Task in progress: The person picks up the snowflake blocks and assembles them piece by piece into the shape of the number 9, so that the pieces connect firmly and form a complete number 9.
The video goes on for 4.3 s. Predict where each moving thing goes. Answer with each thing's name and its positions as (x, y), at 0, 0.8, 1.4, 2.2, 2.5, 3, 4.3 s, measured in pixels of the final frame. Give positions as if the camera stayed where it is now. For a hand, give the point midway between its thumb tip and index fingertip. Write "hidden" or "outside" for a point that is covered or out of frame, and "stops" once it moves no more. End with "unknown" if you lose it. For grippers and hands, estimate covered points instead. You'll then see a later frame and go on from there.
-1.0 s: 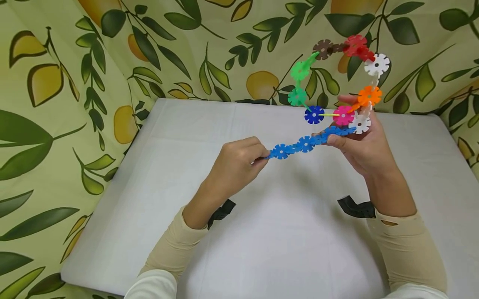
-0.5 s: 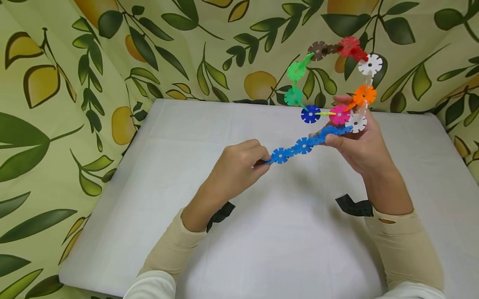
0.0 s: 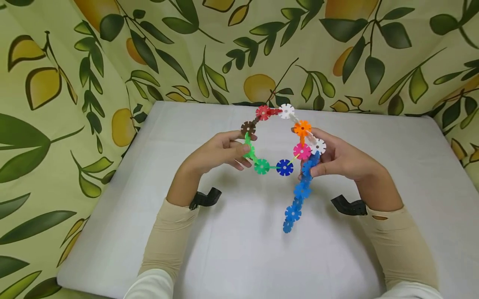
multicolored snowflake block number 9: (302, 152) (278, 163) (281, 172) (276, 166) stops
left hand: (255, 145) (244, 150) (247, 156) (253, 148) (253, 148) (253, 148) (269, 168)
right hand: (310, 147) (289, 160) (293, 164) (293, 165) (292, 166) stops

